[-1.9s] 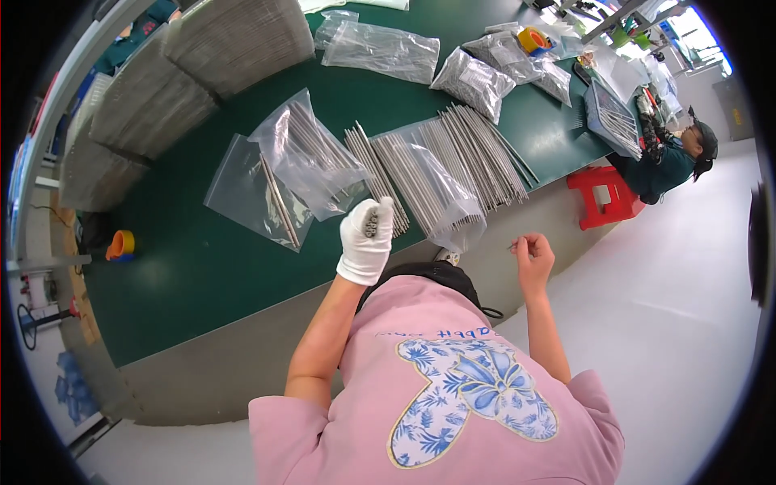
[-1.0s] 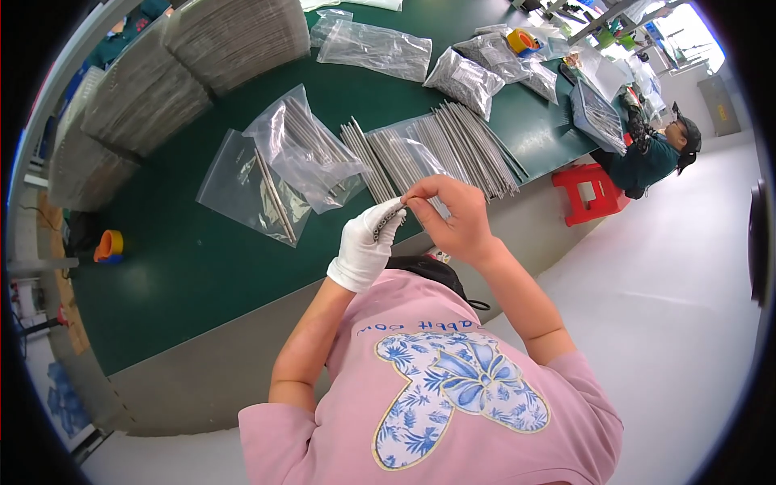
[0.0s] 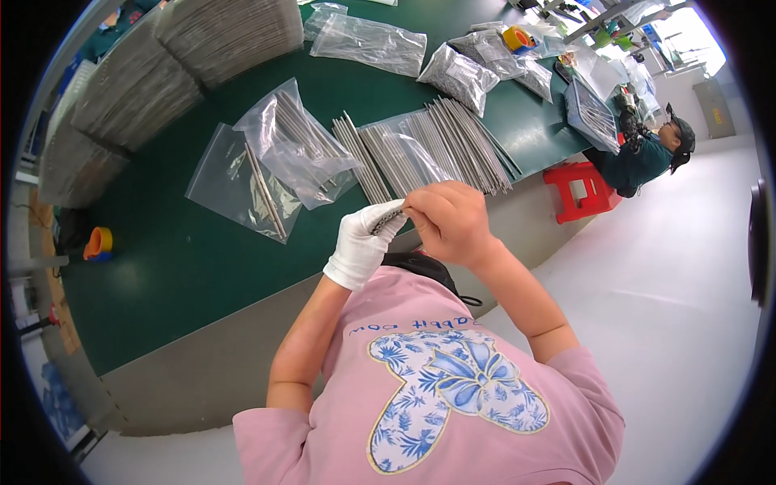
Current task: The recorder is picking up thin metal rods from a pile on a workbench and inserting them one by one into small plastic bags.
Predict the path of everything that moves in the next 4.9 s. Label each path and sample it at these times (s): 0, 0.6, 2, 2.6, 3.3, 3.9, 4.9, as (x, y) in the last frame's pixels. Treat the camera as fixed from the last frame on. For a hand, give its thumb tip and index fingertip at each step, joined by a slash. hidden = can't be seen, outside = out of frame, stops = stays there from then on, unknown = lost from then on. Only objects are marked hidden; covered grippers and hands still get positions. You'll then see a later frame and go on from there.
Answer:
bundle of thin metal rods: (386, 221) (388, 225) (392, 217) (392, 218) (405, 210) (391, 211) (388, 218)
left hand: (403, 221)/(405, 202) (404, 222)/(407, 204) (404, 213)/(406, 198) (407, 214)/(407, 199) (416, 209)/(414, 196) (402, 208)/(401, 196) (402, 216)/(401, 202)
right hand: (411, 207)/(412, 205) (413, 213)/(416, 212) (414, 197)/(414, 191) (414, 205)/(417, 202) (429, 205)/(437, 177) (409, 222)/(400, 190) (404, 208)/(409, 205)

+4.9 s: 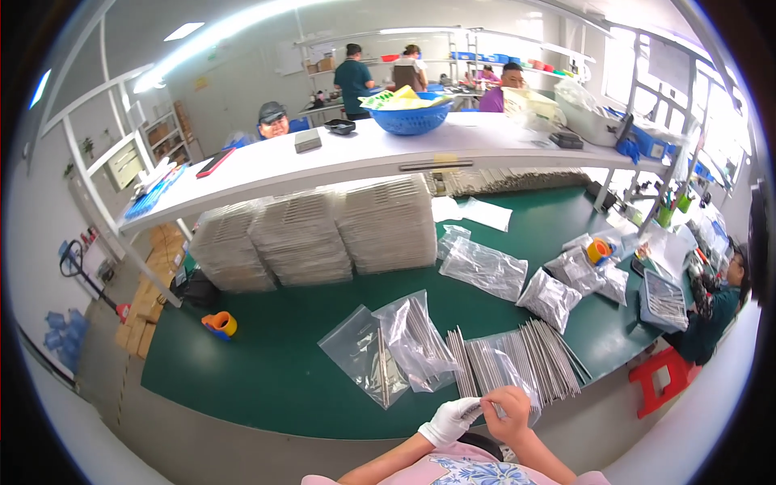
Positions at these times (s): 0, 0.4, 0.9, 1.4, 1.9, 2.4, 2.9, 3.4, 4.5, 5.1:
bundle of thin metal rods: (470, 411) (459, 419) (469, 416) (458, 421) (468, 413) (469, 412) (469, 413) (474, 414) stops
right hand: (482, 404)/(486, 402) (469, 413)/(474, 413) (478, 410)/(480, 409) (472, 410)/(475, 406) (490, 402)/(491, 398) (489, 401)/(491, 398) (487, 404)/(488, 401) (494, 403)/(495, 401) (474, 419)/(474, 417) (474, 420)/(471, 418)

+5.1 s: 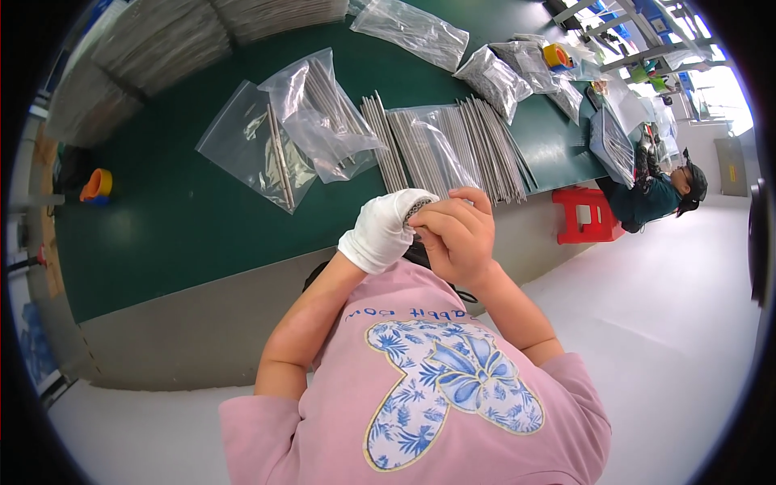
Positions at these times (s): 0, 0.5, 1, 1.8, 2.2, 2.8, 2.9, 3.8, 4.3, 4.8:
right hand: (421, 225)/(419, 224) (425, 210)/(426, 208) (420, 218)/(417, 217) (428, 213)/(424, 211) (431, 209)/(429, 207) (430, 203)/(428, 201) (429, 204)/(425, 202) (436, 203)/(435, 201) (429, 205)/(427, 203) (436, 202)/(436, 199)

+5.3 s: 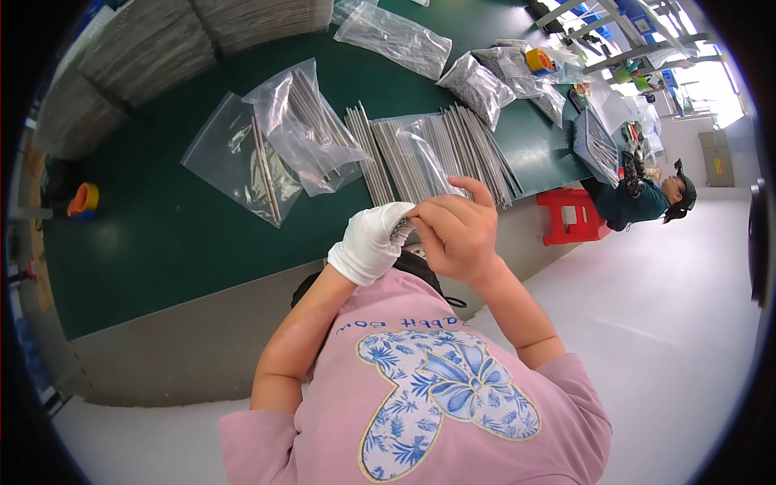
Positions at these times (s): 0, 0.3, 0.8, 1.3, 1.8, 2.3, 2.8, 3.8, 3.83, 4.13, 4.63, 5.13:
bundle of thin metal rods: (401, 227) (400, 227) (400, 227) (404, 226) (400, 231) (370, 212) (357, 213) (373, 218) (373, 218) (374, 210) (403, 212) (384, 214)
thin metal rod: hidden hidden hidden hidden hidden (550, 142) (464, 157) hidden hidden hidden hidden hidden
left hand: (413, 225)/(416, 209) (414, 225)/(417, 210) (415, 222)/(416, 208) (418, 221)/(416, 214) (417, 225)/(417, 219) (385, 202)/(388, 196) (357, 190)/(359, 200) (393, 215)/(395, 204) (394, 216)/(396, 205) (393, 208)/(395, 194) (414, 210)/(413, 194) (392, 213)/(394, 198)
right hand: (424, 215)/(422, 217) (426, 217)/(423, 215) (423, 216)/(420, 217) (446, 208)/(445, 208) (441, 221)/(446, 219) (618, 180)/(605, 184) (492, 194)/(483, 195) (427, 199)/(426, 191) (421, 205)/(420, 196) (406, 191)/(408, 187) (422, 196)/(421, 196) (400, 203)/(400, 201)

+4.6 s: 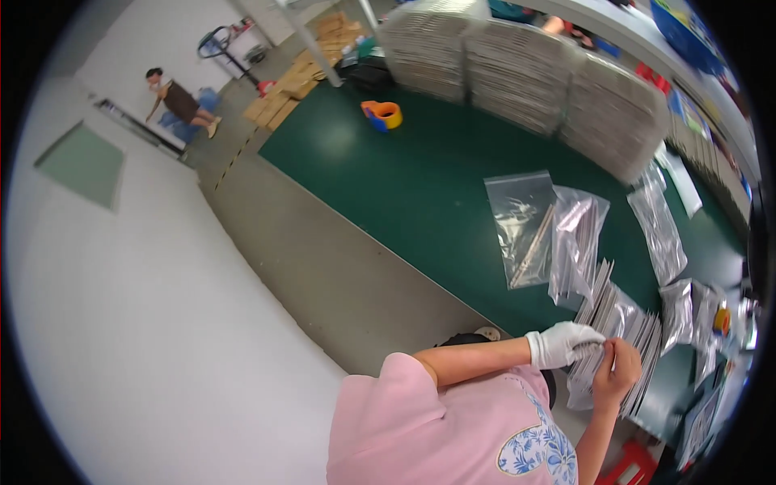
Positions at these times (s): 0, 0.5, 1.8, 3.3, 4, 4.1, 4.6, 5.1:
bundle of thin metal rods: (587, 347) (578, 338) (563, 316) (571, 330) stops
left hand: (594, 351)/(601, 342) (582, 341)/(591, 333) (575, 306)/(579, 305) (580, 334)/(591, 327) stops
right hand: (609, 345)/(609, 345) (596, 338)/(599, 336) (636, 419)/(635, 413) (595, 334)/(599, 332) stops

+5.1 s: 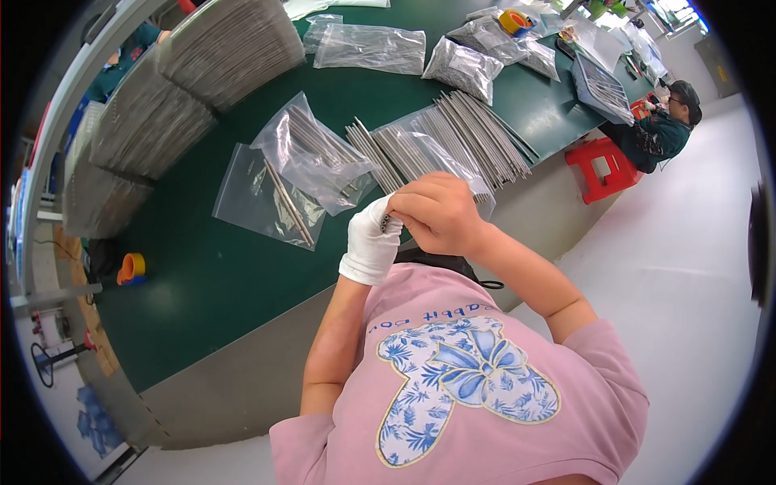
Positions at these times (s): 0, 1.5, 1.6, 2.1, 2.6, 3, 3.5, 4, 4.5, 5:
bundle of thin metal rods: (386, 222) (382, 225) (377, 226) (369, 224) (371, 225) (365, 220) (376, 223) (381, 203) (396, 214) (393, 212)
few thin metal rods: hidden hidden hidden (424, 191) (495, 129) (471, 140) hidden hidden hidden hidden
left hand: (401, 214)/(402, 197) (399, 216)/(402, 197) (397, 219)/(399, 200) (377, 206)/(381, 193) (368, 202)/(378, 198) (357, 199)/(367, 194) (386, 205)/(388, 217) (394, 182)/(395, 201) (414, 201)/(411, 204) (413, 199)/(407, 200)
right hand: (398, 212)/(396, 208) (399, 218)/(393, 212) (398, 220)/(393, 214) (442, 166)/(440, 159) (539, 154)/(535, 157) (500, 173)/(497, 174) (491, 163)/(490, 163) (413, 170)/(408, 159) (407, 199)/(402, 196) (400, 202)/(397, 199)

